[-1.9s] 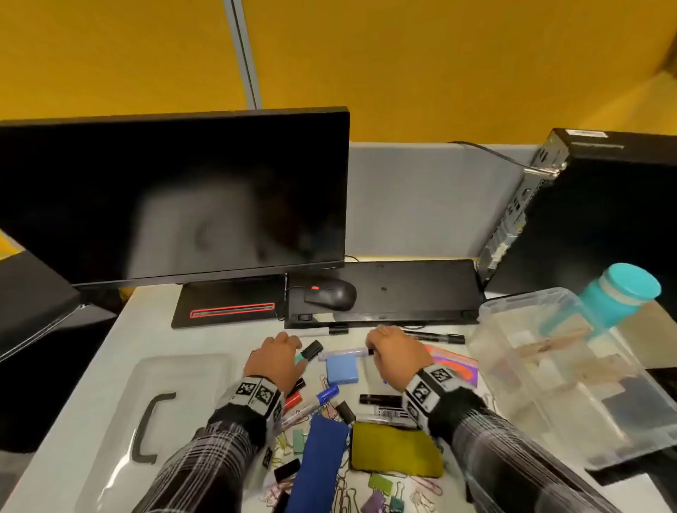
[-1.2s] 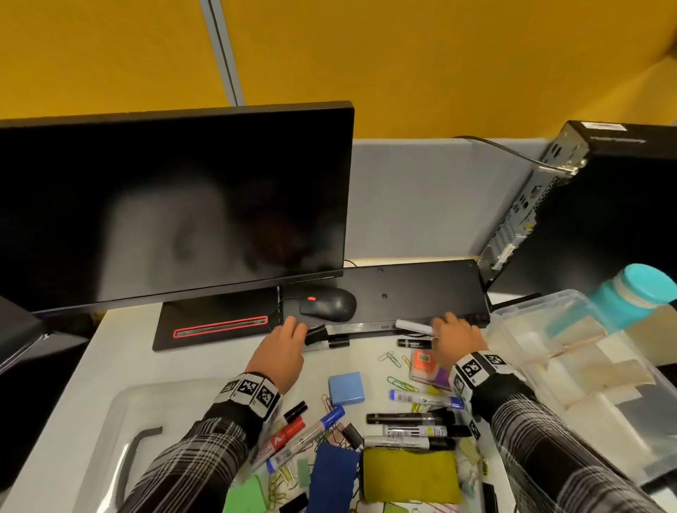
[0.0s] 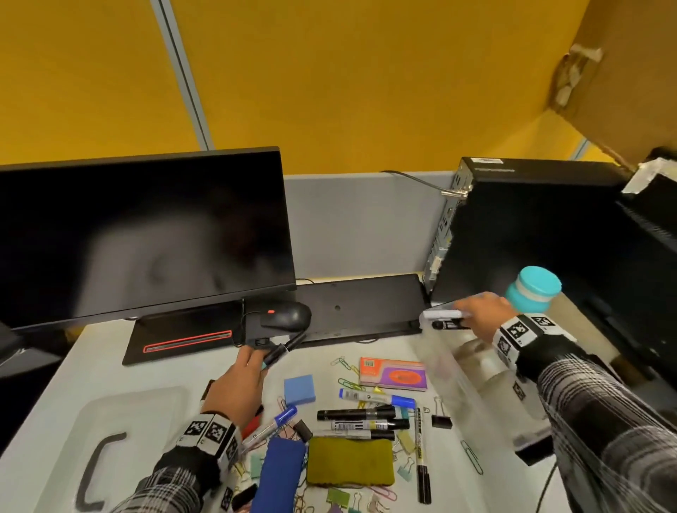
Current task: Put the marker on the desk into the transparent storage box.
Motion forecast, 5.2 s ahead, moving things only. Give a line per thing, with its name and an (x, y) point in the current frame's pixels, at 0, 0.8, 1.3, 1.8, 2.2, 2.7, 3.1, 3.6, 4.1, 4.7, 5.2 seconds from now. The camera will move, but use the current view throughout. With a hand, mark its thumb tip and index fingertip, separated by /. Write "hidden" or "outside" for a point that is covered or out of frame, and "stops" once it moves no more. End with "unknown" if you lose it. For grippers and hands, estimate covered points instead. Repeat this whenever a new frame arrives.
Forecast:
teal and white markers with black caps: (281, 350) (327, 368) (465, 332) hidden hidden hidden hidden hidden hidden hidden hidden
white and black marker pair: (444, 317) (469, 337) hidden hidden hidden hidden hidden hidden hidden hidden hidden
blue-capped white marker: (270, 427) (270, 427) (270, 427) (270, 427) (270, 427) (270, 427) (270, 429) (255, 403) (304, 383) (354, 404) (339, 396)
black marker: (357, 414) (357, 414) (357, 414) (357, 414) (357, 414) (357, 414) (357, 414) (357, 414) (357, 414) (361, 411) (352, 400)
white labelled markers with black caps: (421, 454) (421, 454) (421, 454) (421, 454) (421, 454) (420, 453) (419, 448) (403, 408) (398, 403) (503, 301) (473, 322)
left hand: (268, 364)/(268, 355) (315, 383)/(316, 367) (439, 344)/(447, 319) (477, 330)/(483, 321) (400, 345)/(409, 334) (243, 423)/(244, 418) (261, 440)/(257, 432) (257, 417)/(253, 406) (303, 395)/(296, 398) (340, 415)/(340, 395) (327, 406)/(328, 394)
right hand: (460, 320)/(446, 310) (510, 363)/(505, 340) (512, 359)/(533, 340) (510, 359)/(529, 340) (508, 361)/(526, 340) (416, 430)/(419, 421) (414, 432)/(427, 434) (406, 419)/(406, 405) (400, 410)/(396, 393) (518, 301)/(521, 303) (481, 336)/(482, 293)

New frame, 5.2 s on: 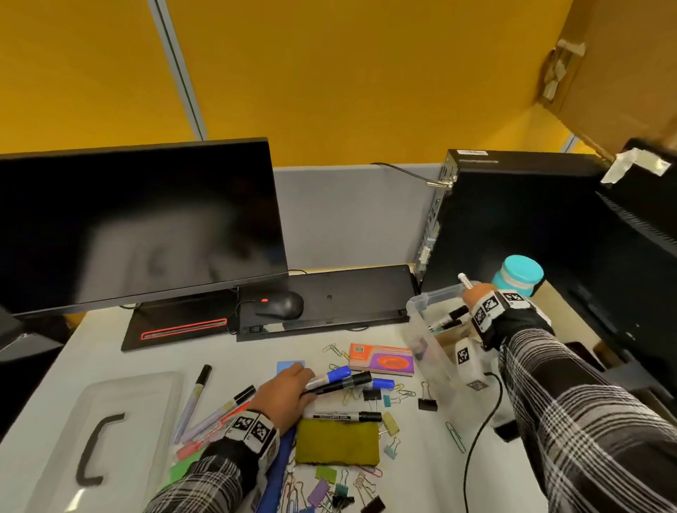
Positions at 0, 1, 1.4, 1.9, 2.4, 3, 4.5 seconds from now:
blue-capped white marker: (327, 379) (362, 340) (447, 307) hidden hidden hidden hidden
black marker: (341, 384) (373, 339) (447, 315) stops
white labelled markers with black caps: (457, 309) (449, 325) hidden hidden hidden hidden hidden
blue-capped and black-capped marker pair: (376, 384) (376, 384) (376, 384) (376, 384) (376, 384) (353, 379) (240, 476)
red and black marker pair: (216, 427) (216, 427) (216, 427) (216, 427) (216, 427) (216, 427) (217, 410)
left hand: (315, 389)/(317, 377) (354, 350)/(351, 343) (436, 312)/(428, 303) (442, 304)/(458, 291) (341, 387)/(346, 384) (331, 414)/(332, 405) (225, 420)/(216, 414)
right hand: (464, 321)/(467, 281) (494, 344)/(510, 319) (499, 346)/(532, 332) (500, 345)/(532, 331) (442, 357)/(442, 330) (380, 388)/(369, 367) (248, 463)/(245, 454)

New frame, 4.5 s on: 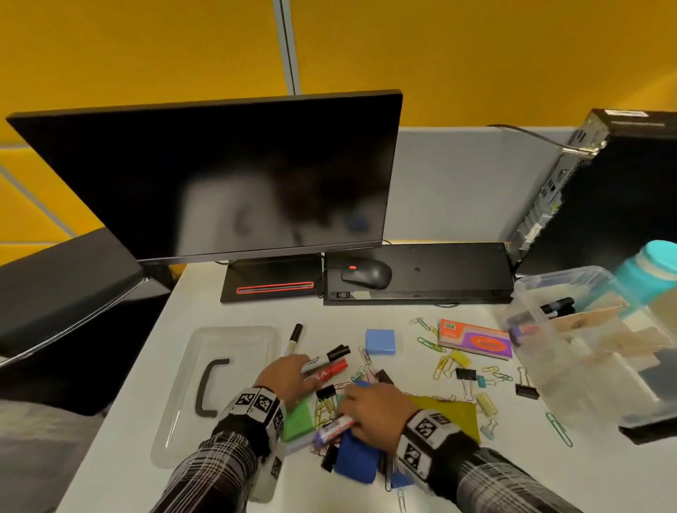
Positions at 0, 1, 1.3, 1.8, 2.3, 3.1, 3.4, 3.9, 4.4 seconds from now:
blue-capped and black-capped marker pair: (334, 429) (594, 278) (578, 285) (560, 305) hidden hidden hidden hidden hidden
red and black marker pair: (323, 367) (372, 323) (386, 331) (379, 341) (467, 312) (572, 300) (562, 299) (556, 303) (556, 303)
left hand: (323, 377)/(312, 370) (374, 333)/(365, 335) (387, 342)/(378, 342) (382, 354)/(371, 356) (472, 322)/(458, 317) (564, 299)/(562, 284) (561, 308)/(562, 297) (413, 328)/(420, 315) (293, 344)/(286, 337)
right hand: (351, 420)/(345, 411) (611, 294)/(598, 280) (597, 306)/(588, 289) (573, 303)/(560, 290) (640, 344)/(666, 327) (637, 345)/(669, 327) (638, 344)/(670, 326) (599, 344)/(618, 316) (351, 367)/(332, 351)

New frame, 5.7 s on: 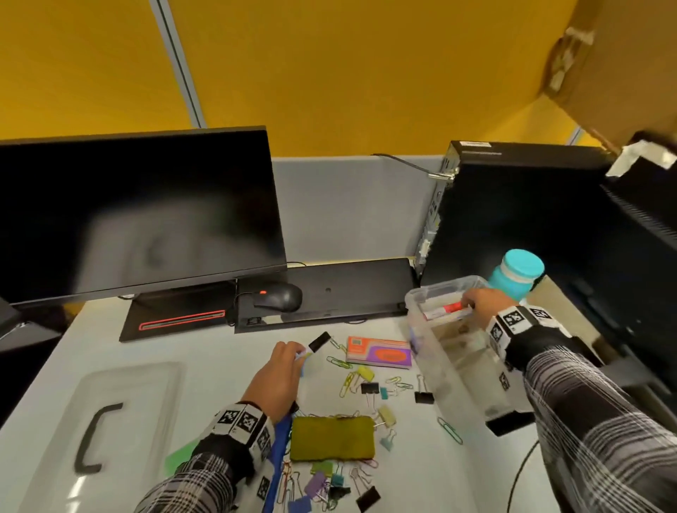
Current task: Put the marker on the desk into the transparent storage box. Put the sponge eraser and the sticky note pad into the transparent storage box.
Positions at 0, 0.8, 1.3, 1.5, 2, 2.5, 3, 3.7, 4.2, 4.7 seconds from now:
slim grey marker with black cap: (308, 351) (446, 303) (448, 309) (449, 312) (450, 318) stops
yellow-green sponge eraser: (332, 438) (332, 438) (332, 438) (332, 438) (332, 438) (327, 440) (382, 378) (365, 383) (327, 415) (327, 410)
dark blue sponge eraser: (278, 455) (278, 455) (278, 455) (278, 455) (278, 455) (267, 462) (267, 449) (264, 379) (292, 373) (299, 366)
left hand: (307, 354)/(308, 357) (421, 329)/(437, 291) (453, 324)/(467, 303) (442, 322)/(465, 298) (296, 386)/(280, 366) (293, 444)/(265, 395) (296, 443)/(283, 387) (266, 360)/(278, 348) (285, 356)/(295, 329) (297, 353)/(304, 325)
right hand: (469, 315)/(461, 305) (498, 349)/(518, 328) (497, 351)/(515, 329) (499, 350)/(516, 328) (369, 401)/(360, 378) (338, 465)/(330, 411) (373, 389)/(362, 375) (343, 396)/(349, 377) (312, 439)/(308, 381) (311, 436)/(307, 380)

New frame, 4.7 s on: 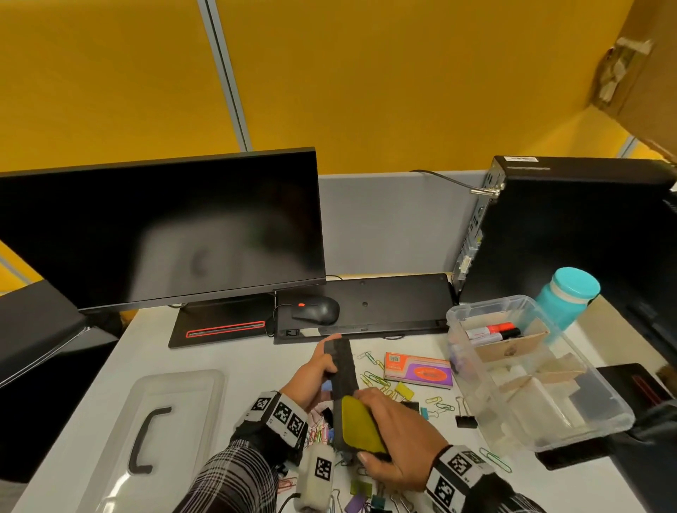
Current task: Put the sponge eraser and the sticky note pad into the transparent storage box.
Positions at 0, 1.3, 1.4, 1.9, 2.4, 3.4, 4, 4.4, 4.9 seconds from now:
yellow-green sponge eraser: (363, 426) (358, 400) (351, 393) (342, 387) (321, 389) (335, 379) (375, 369) (397, 369) (479, 336)
dark blue sponge eraser: (343, 381) (338, 399) (331, 396) (322, 388) (302, 386) (315, 382) (362, 374) (394, 384) (480, 351)
orange and purple sticky note pad: (418, 370) (418, 370) (418, 370) (418, 370) (403, 366) (344, 353) (384, 350) (396, 350) (476, 317)
left hand: (338, 367)/(344, 339) (356, 363)/(359, 362) (349, 358)/(354, 357) (336, 359)/(339, 351) (323, 355)/(310, 344) (344, 357)/(324, 326) (366, 328)/(354, 326) (395, 322)/(387, 335) (455, 292)/(450, 317)
right hand: (355, 453)/(350, 395) (365, 364)/(359, 369) (363, 366)/(358, 353) (371, 433)/(359, 410) (411, 382)/(414, 343) (345, 370)/(339, 349) (370, 407)/(381, 342) (401, 400)/(397, 335) (491, 349)/(484, 309)

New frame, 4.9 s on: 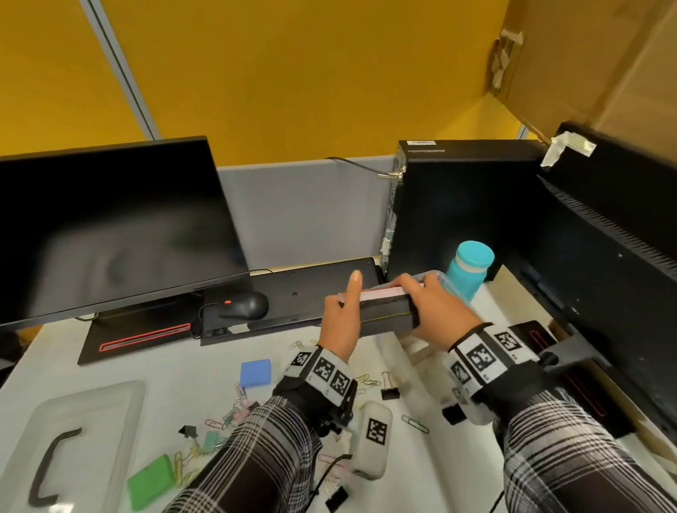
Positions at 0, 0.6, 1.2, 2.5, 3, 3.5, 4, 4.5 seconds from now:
yellow-green sponge eraser: (379, 311) (428, 319) (425, 326) (422, 340) (416, 341) (416, 341) (416, 341) hidden
dark blue sponge eraser: (380, 325) (431, 333) (428, 337) (425, 347) (427, 344) (427, 344) hidden hidden
orange and purple sticky note pad: (379, 294) (424, 306) (421, 315) (417, 333) (422, 331) (422, 331) hidden hidden
small light blue block: (255, 372) (255, 372) (255, 372) (255, 372) (255, 372) (248, 384) (402, 293) (415, 337)
small green block: (150, 481) (150, 481) (150, 481) (150, 481) (150, 481) (163, 435) (197, 371) (284, 372)
left hand: (358, 272)/(361, 297) (424, 343)/(409, 303) (419, 348)/(402, 312) (375, 334)/(382, 316) (169, 477)/(167, 434) (165, 450)/(164, 410) (206, 384)/(196, 354) (293, 385)/(284, 354)
right hand: (398, 323)/(391, 286) (444, 333)/(435, 293) (447, 332)/(441, 299) (430, 327)/(432, 317) (282, 351)/(274, 341) (255, 401)/(247, 372) (405, 306)/(404, 286) (418, 334)/(431, 324)

